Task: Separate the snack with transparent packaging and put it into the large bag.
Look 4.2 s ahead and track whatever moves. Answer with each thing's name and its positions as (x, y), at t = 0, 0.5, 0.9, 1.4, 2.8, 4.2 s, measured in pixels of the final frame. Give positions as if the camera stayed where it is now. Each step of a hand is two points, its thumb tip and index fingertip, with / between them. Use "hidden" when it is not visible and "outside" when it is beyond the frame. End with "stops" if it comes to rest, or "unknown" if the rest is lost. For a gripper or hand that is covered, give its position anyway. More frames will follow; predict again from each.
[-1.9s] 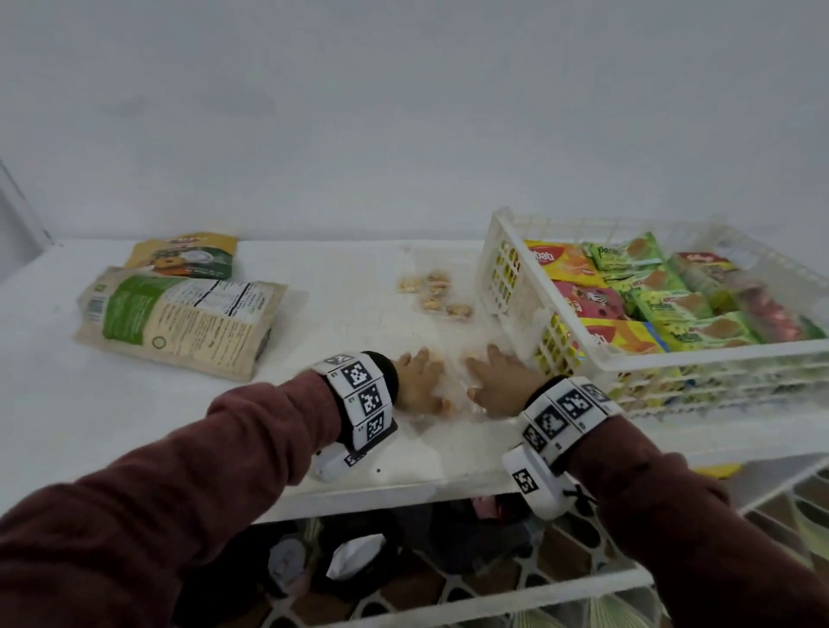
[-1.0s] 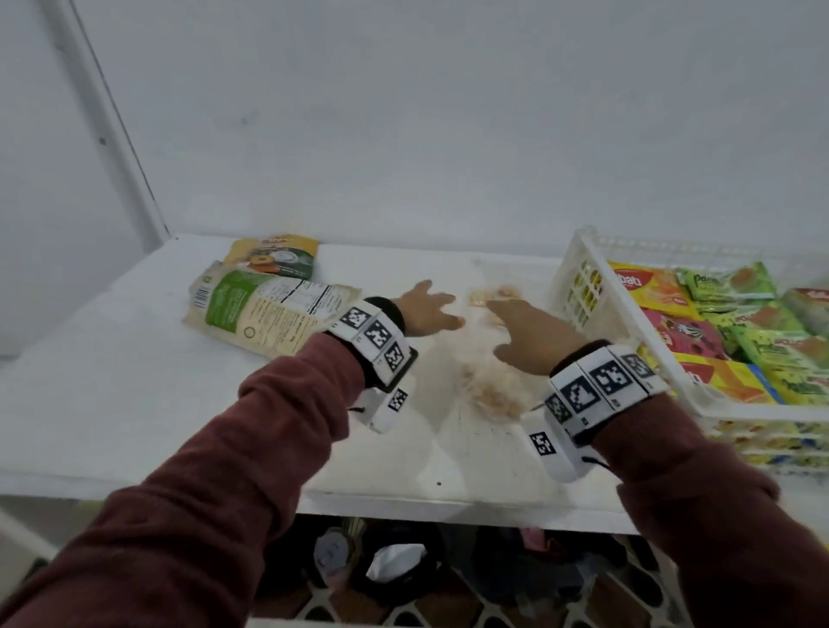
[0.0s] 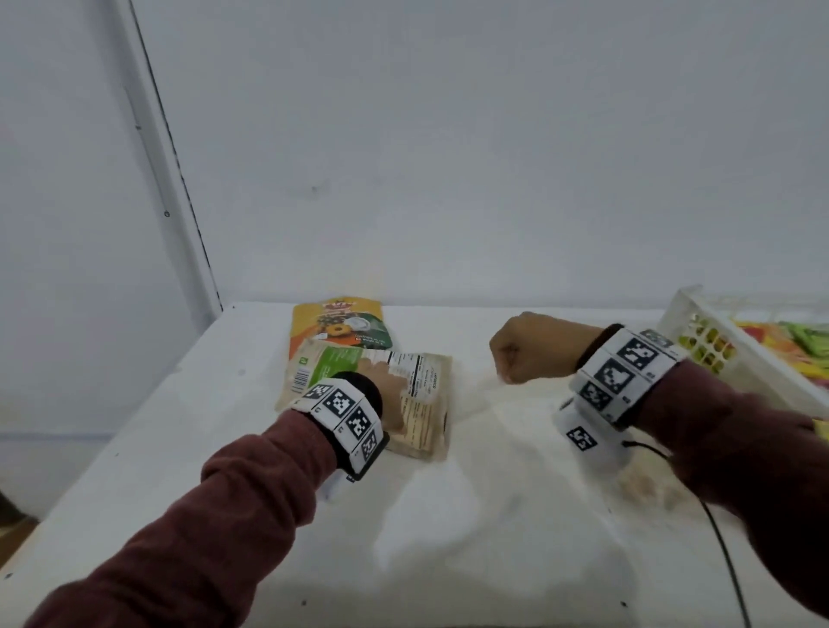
large beige and green pouch: (376, 395) (351, 378) stops
clear zip bag: (486, 399) (498, 371) (505, 380) (535, 352) (545, 326) (530, 317)
small clear-wrapped snack: (605, 384) (605, 384) (605, 384) (605, 384) (572, 288) (528, 333)
small clear-wrapped snack: (599, 355) (599, 355) (599, 355) (599, 355) (599, 355) (600, 338)
left hand: (404, 422)/(404, 378) (508, 344)/(496, 333) (497, 338)/(509, 341) (532, 316)/(543, 323) (546, 299)/(554, 290) (524, 278)/(531, 274)
right hand: (512, 367)/(508, 375) (499, 343)/(506, 301) (533, 374)/(519, 341) (571, 316)/(550, 310) (583, 276)/(582, 268) (604, 300)/(604, 310)

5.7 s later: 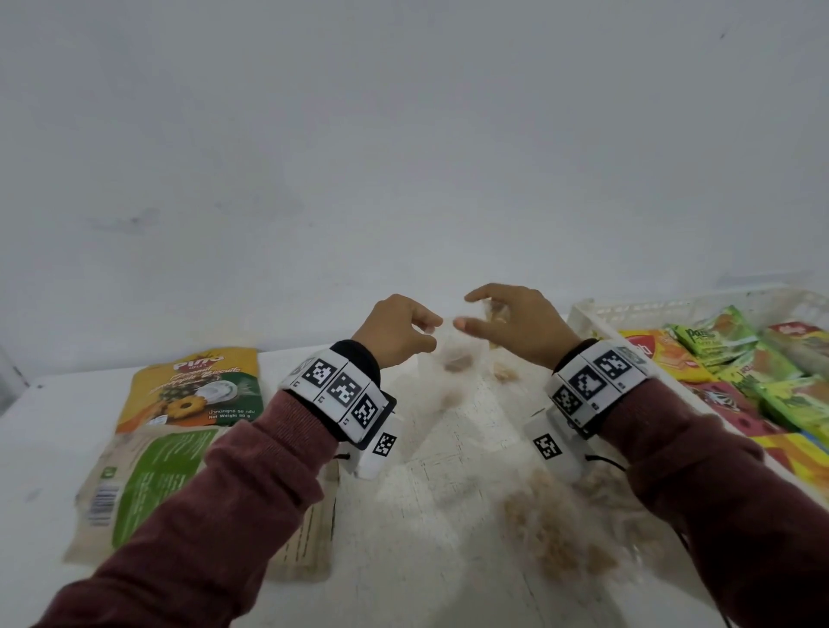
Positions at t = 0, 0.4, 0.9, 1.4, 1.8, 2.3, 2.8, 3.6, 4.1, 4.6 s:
clear zip bag: (447, 378) (442, 374) (433, 363) (434, 368) (439, 373) (449, 386) (435, 390) (433, 392) (433, 386) (435, 368)
small clear-wrapped snack: (449, 399) (441, 396) (430, 393) (427, 394) (431, 397) (442, 412) (430, 423) (428, 422) (427, 421) (427, 412)
small clear-wrapped snack: (497, 311) (450, 316) (436, 368) (434, 369) (437, 374) (448, 390) (436, 396) (431, 406) (430, 405) (425, 401)
small clear-wrapped snack: (505, 374) (505, 374) (505, 374) (494, 370) (529, 367) (522, 364) (502, 355) (439, 352) (443, 364) (433, 360)
small clear-wrapped snack: hidden hidden hidden hidden (546, 423) (538, 423) (465, 305) (437, 385) (433, 385) (434, 360)
left hand: (431, 340)/(441, 318) (427, 338)/(438, 322) (419, 323)/(428, 308) (424, 318)/(435, 313) (433, 322)/(445, 318) (441, 334)/(452, 329) (422, 336)/(429, 329) (427, 334)/(435, 328) (419, 330)/(430, 321) (457, 391)/(432, 323)
right hand: (458, 313)/(462, 298) (452, 313)/(446, 297) (485, 304)/(478, 297) (498, 390)/(492, 369) (515, 366)/(528, 367) (529, 429)/(552, 407) (472, 300)/(483, 302) (439, 297)/(442, 303) (434, 360)/(427, 341) (453, 324)/(446, 326)

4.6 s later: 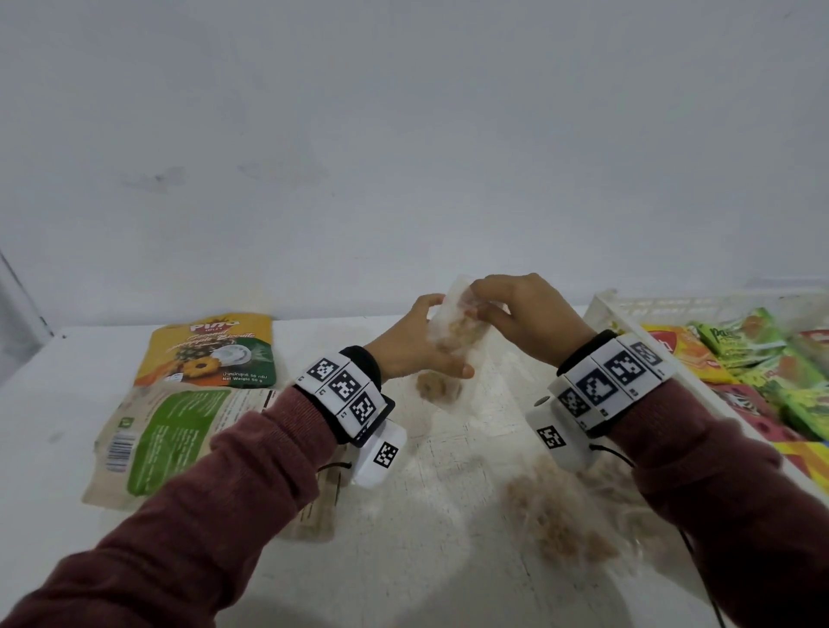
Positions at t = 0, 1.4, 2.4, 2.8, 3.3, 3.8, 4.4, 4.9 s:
clear zip bag: (449, 347) (442, 327) (451, 346) (442, 360) (442, 357) (446, 363) (434, 367) (428, 378)
small clear-wrapped snack: (438, 390) (421, 369) (443, 393) (433, 412) (429, 411) (433, 414) (417, 410) (410, 425)
small clear-wrapped snack: (437, 379) (427, 353) (444, 366) (435, 382) (438, 392) (441, 396) (427, 396) (423, 411)
small clear-wrapped snack: (464, 324) (459, 317) (475, 339) (468, 354) (466, 364) (470, 373) (458, 378) (453, 392)
small clear-wrapped snack: (448, 339) (437, 300) (436, 325) (425, 355) (426, 352) (428, 356) (419, 364) (412, 374)
left hand: (469, 372)/(449, 302) (464, 324)/(461, 322) (462, 318)/(472, 312) (460, 325)/(471, 312) (448, 308)/(458, 326) (434, 296)/(446, 304) (428, 311)/(430, 315) (430, 320)/(433, 323)
right hand: (471, 304)/(463, 305) (465, 316)/(462, 302) (467, 309)/(465, 299) (453, 311)/(442, 310) (452, 304)/(447, 307) (454, 308)/(454, 288) (441, 313)/(444, 320) (444, 331)/(450, 328)

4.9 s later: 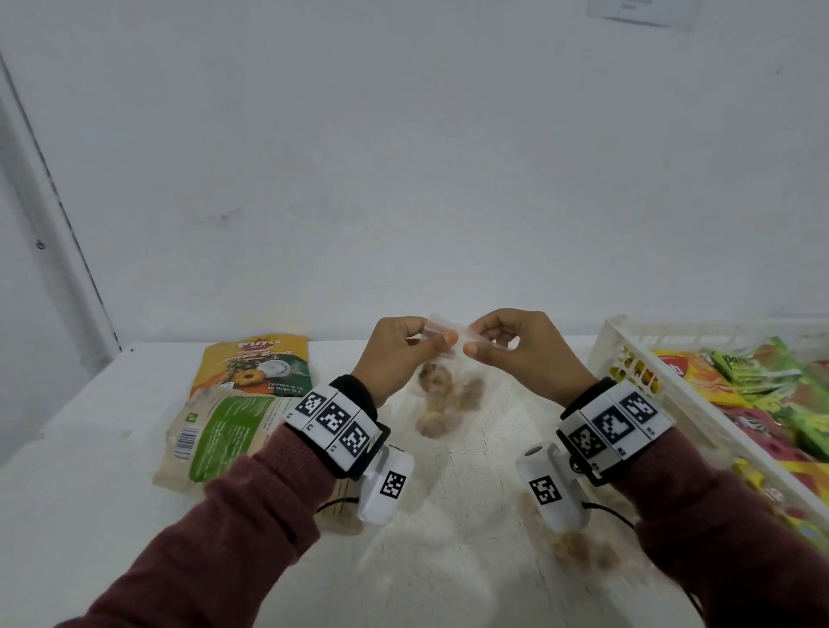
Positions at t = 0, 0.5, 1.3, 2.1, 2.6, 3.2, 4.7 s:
large beige and green pouch: (256, 447) (256, 447) (256, 447) (256, 447) (256, 447) (293, 456) (357, 372)
clear zip bag: (449, 385) (449, 394) (439, 467) (534, 508) (521, 464) hidden (438, 470)
small clear-wrapped snack: (433, 426) (433, 441) (422, 536) hidden hidden hidden hidden
small clear-wrapped snack: (444, 414) (448, 430) (442, 520) hidden hidden hidden hidden
small clear-wrapped snack: (470, 392) (466, 400) (457, 464) hidden hidden hidden hidden
small clear-wrapped snack: (435, 381) (432, 389) (414, 457) hidden hidden hidden hidden
left hand: (451, 334)/(454, 337) (454, 341)/(456, 348) (426, 392)/(425, 411) (506, 556)/(466, 478) (512, 483)/(468, 430) (236, 523)/(252, 398) (321, 350)/(344, 338)
right hand: (463, 344)/(468, 341) (475, 344)/(483, 355) (483, 403)/(491, 416) (532, 504)/(545, 469) (518, 457)/(536, 429) (364, 453)/(375, 460) (350, 398)/(360, 368)

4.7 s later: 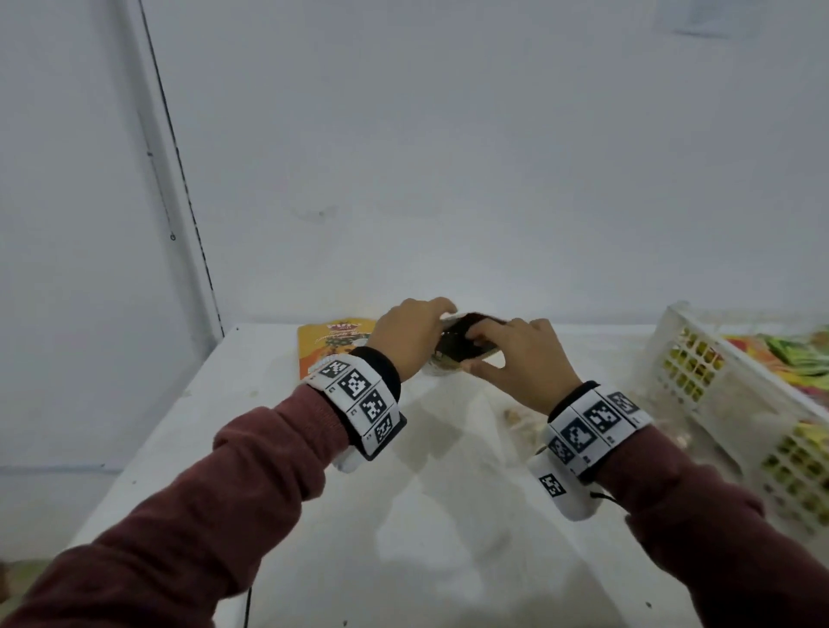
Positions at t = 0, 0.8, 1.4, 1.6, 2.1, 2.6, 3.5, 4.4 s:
large beige and green pouch: (456, 343) (466, 322) (466, 317) (468, 315) (472, 319) stops
clear zip bag: (522, 427) (522, 427) (520, 435) (522, 426) (534, 381) (515, 383) (558, 237) (493, 311)
left hand: (440, 320)/(454, 312) (438, 306)/(452, 294) (449, 285)/(455, 284) (456, 287)/(456, 288) (453, 298)/(459, 295) (449, 306)/(457, 298) (472, 304)/(473, 280) (476, 310)/(481, 276)
right hand: (463, 361)/(467, 337) (510, 350)/(497, 344) (513, 395)/(510, 391) (521, 376)/(520, 383) (542, 344)/(529, 353) (504, 400)/(504, 371) (561, 244)/(560, 207) (514, 321)/(504, 315)

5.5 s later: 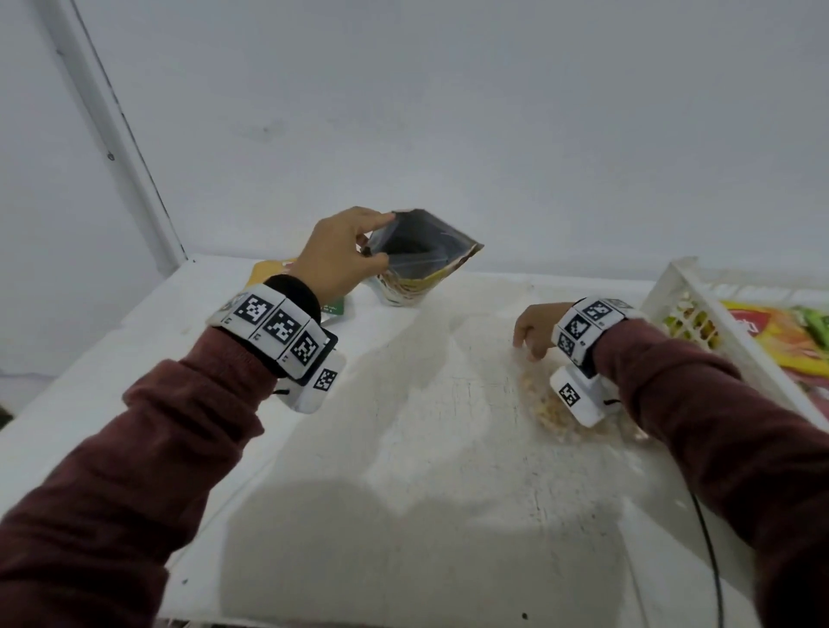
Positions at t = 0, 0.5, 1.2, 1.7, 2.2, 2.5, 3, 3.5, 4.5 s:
large beige and green pouch: (417, 262) (421, 259) (424, 263) (421, 258) (425, 258) (430, 258) (432, 287) (424, 282) (435, 262)
clear bag packed with brown snacks: (551, 401) (536, 365) (498, 341) (496, 340) (513, 323) (537, 247) (401, 188) (408, 208) hidden
left hand: (386, 256)/(394, 212) (390, 252)/(399, 211) (394, 255)/(408, 216) (390, 251)/(402, 213) (395, 250)/(407, 211) (403, 242)/(417, 203) (408, 238)/(427, 212) (410, 235)/(422, 197) (404, 245)/(422, 204)
right hand: (534, 357)/(519, 345) (530, 307)/(526, 302) (476, 320)/(489, 301) (491, 365)/(495, 326) (532, 314)/(508, 311) (573, 231)/(560, 223) (462, 199)/(448, 198) (434, 291)/(423, 242) (605, 363)/(596, 345)

